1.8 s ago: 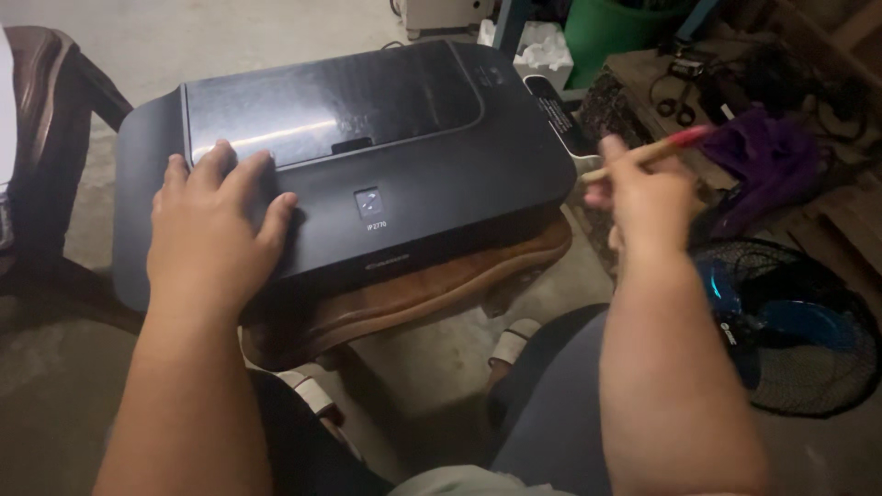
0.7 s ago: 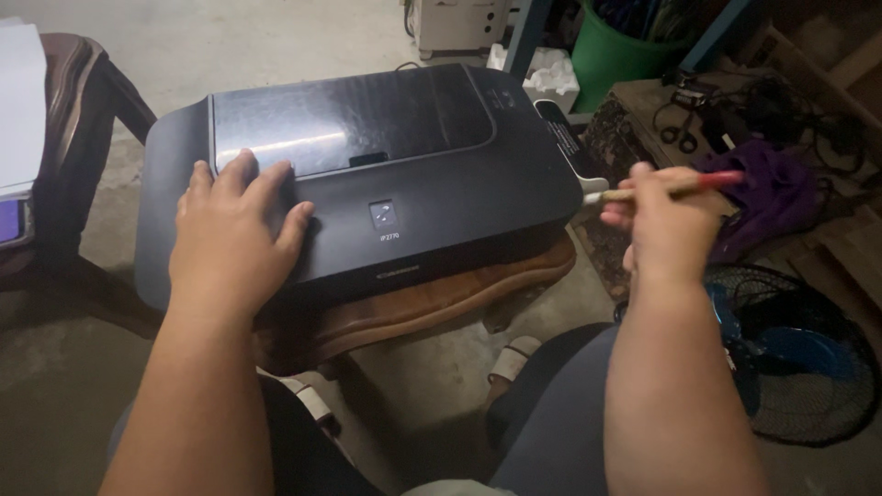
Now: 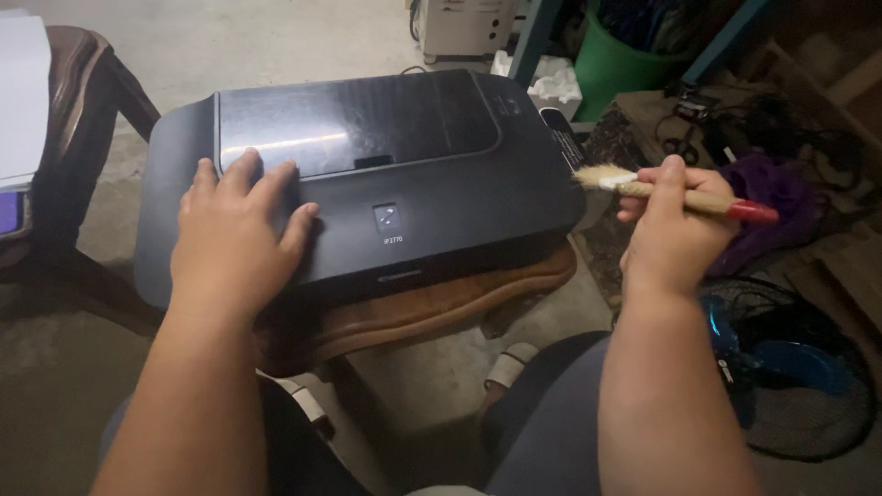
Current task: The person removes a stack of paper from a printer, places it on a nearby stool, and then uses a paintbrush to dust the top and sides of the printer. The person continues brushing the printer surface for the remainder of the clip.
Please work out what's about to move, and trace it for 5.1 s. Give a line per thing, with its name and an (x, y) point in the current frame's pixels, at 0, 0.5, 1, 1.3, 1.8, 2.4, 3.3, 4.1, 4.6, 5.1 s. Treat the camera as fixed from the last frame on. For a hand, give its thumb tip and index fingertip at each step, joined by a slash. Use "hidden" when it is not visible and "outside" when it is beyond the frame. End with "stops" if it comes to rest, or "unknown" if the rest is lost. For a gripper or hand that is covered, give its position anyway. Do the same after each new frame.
wooden paintbrush with red tip: (671, 194) (610, 107) (612, 106) (638, 112) (566, 113) (538, 100) (504, 192) (529, 147) (475, 169) (384, 197)
right hand: (675, 159)/(668, 173) (620, 84)/(612, 96) (617, 84)/(612, 92) (648, 68)/(631, 88) (571, 99)/(562, 101) (533, 88)/(530, 87) (494, 162)/(492, 183) (521, 127)/(520, 147) (468, 160)/(464, 168) (371, 187)/(375, 192)

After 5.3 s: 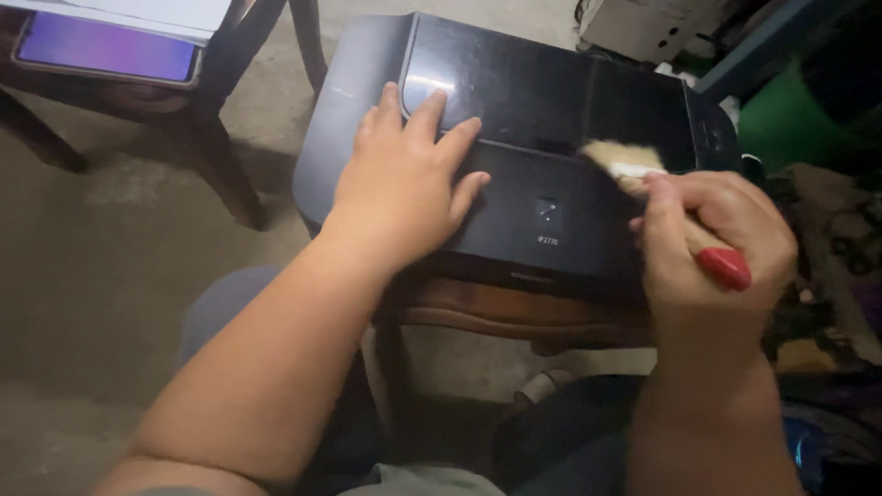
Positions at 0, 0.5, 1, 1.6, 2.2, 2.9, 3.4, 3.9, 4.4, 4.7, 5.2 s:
wooden paintbrush with red tip: (664, 208) (732, 212) (742, 253) (858, 266) (862, 263) (777, 237) (781, 220) (776, 226) (759, 141) (754, 140) (777, 149)
black Canon printer: (535, 168) (535, 168) (535, 168) (535, 168) (535, 168) (535, 168) (535, 168) (543, 172) (524, 169) (537, 155) (560, 162)
left hand: (481, 178)/(473, 118) (480, 180)/(473, 120) (484, 177)/(480, 120) (495, 175)/(494, 121) (485, 162)/(483, 116) (477, 179)/(464, 134) (483, 184)/(462, 128) (481, 174)/(467, 117) (545, 177)/(556, 112) (553, 190)/(589, 140) (561, 199)/(582, 172)
right hand: (648, 178)/(637, 193) (716, 185)/(704, 205) (732, 199)/(716, 232) (833, 233)/(811, 254) (861, 235)/(844, 250) (739, 223)/(767, 220) (734, 214)/(769, 206) (741, 224)/(771, 203) (734, 137)/(761, 116) (712, 149)/(739, 122) (753, 153)/(774, 125)

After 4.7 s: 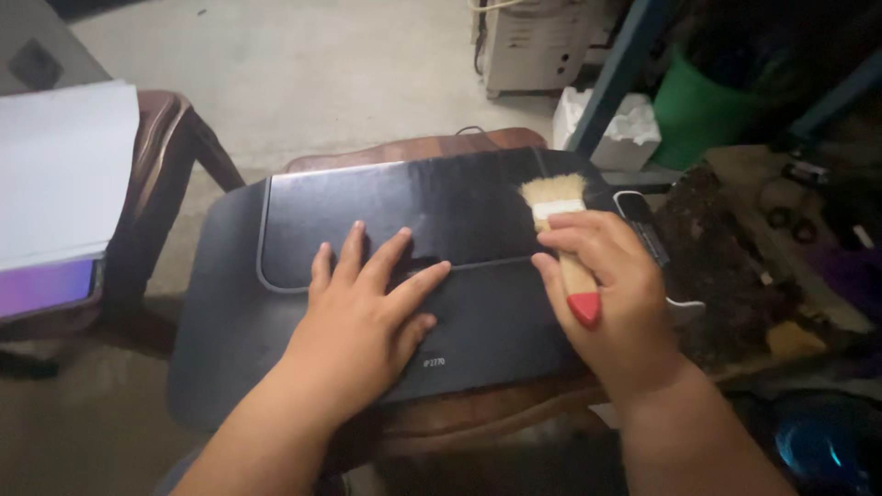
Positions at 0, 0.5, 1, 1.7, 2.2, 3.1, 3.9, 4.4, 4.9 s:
wooden paintbrush with red tip: (568, 248) (589, 251) (582, 256) (463, 366) (370, 289) (298, 290) (297, 307) (353, 323) (324, 308)
black Canon printer: (416, 282) (434, 280) stops
left hand: (428, 325)/(443, 271) (432, 339)/(443, 306) (425, 349)/(439, 291) (447, 358)/(466, 290) (414, 293)/(417, 262) (377, 293)/(378, 256) (373, 300)/(376, 270) (398, 310)/(401, 286) (390, 307)/(395, 279)
right hand: (539, 261)/(547, 238) (574, 256)/(577, 233) (551, 268)/(556, 242) (458, 405)/(452, 352) (544, 297)/(558, 260) (534, 298)/(550, 258) (528, 302)/(544, 256) stops

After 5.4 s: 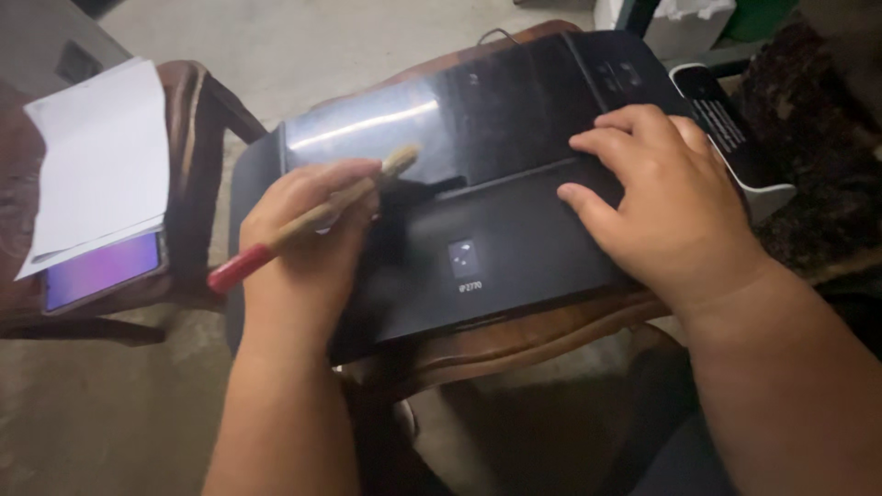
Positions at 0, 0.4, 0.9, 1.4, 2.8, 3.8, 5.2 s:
wooden paintbrush with red tip: (320, 216) (341, 219) (335, 218) (477, 257) (485, 206) (393, 251) (474, 253)
left hand: (380, 197)/(374, 172) (393, 208)/(390, 177) (389, 197)/(381, 167) (449, 241)/(443, 212) (399, 235)/(377, 196) (420, 230)/(420, 189) (445, 247)/(431, 200)
right hand: (566, 196)/(578, 143) (568, 198)/(580, 145) (565, 198)/(581, 144) (453, 278)/(438, 212) (471, 196)/(473, 182) (492, 236)/(491, 180) (456, 267)/(446, 216)

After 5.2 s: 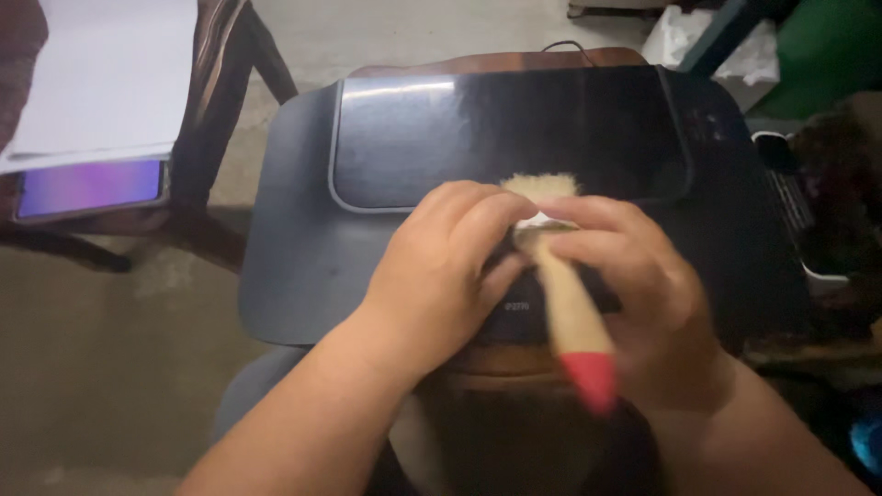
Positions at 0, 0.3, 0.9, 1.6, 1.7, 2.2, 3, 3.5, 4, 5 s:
wooden paintbrush with red tip: (560, 282) (627, 249) (644, 212) (548, 256) (550, 254) (554, 258) (515, 315) (424, 227) (432, 206) (504, 269)
left hand: (516, 264)/(523, 213) (463, 239)/(457, 193) (455, 242)/(442, 183) (502, 278)/(536, 203) (502, 277)/(536, 204) (506, 282)/(542, 209) (528, 275)/(561, 210) (495, 215)/(499, 170) (490, 213)/(499, 175) (522, 248)/(524, 220)
right hand: (532, 291)/(556, 240) (579, 226)/(605, 207) (602, 207)/(608, 172) (544, 274)/(527, 229) (542, 274)/(527, 229) (548, 278)/(534, 233) (523, 310)/(525, 265) (591, 243)/(608, 210) (590, 238)/(602, 210) (529, 292)/(561, 225)

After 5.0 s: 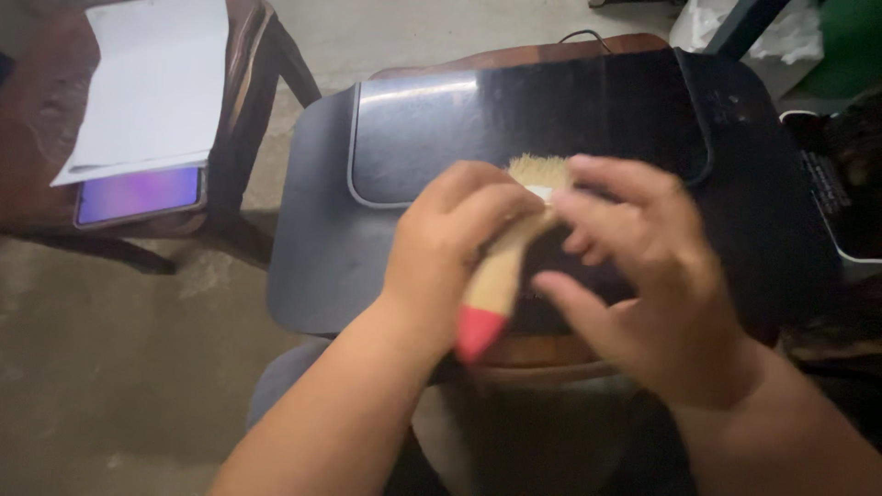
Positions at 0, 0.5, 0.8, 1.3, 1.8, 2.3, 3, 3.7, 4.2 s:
wooden paintbrush with red tip: (510, 252) (666, 187) (689, 155) (646, 142) (654, 150) (621, 170) (655, 178) (605, 205) (657, 178)
left hand: (528, 231)/(528, 202) (472, 228)/(464, 177) (460, 248)/(465, 180) (461, 251)/(463, 185) (463, 249)/(461, 189) stops
right hand: (534, 274)/(563, 204) (647, 191)/(664, 173) (730, 154)/(694, 172) (674, 131)/(645, 152) (666, 141)/(644, 149) (626, 148)/(605, 161) (630, 164)/(626, 161) (603, 179)/(602, 171) (629, 153)/(626, 153)

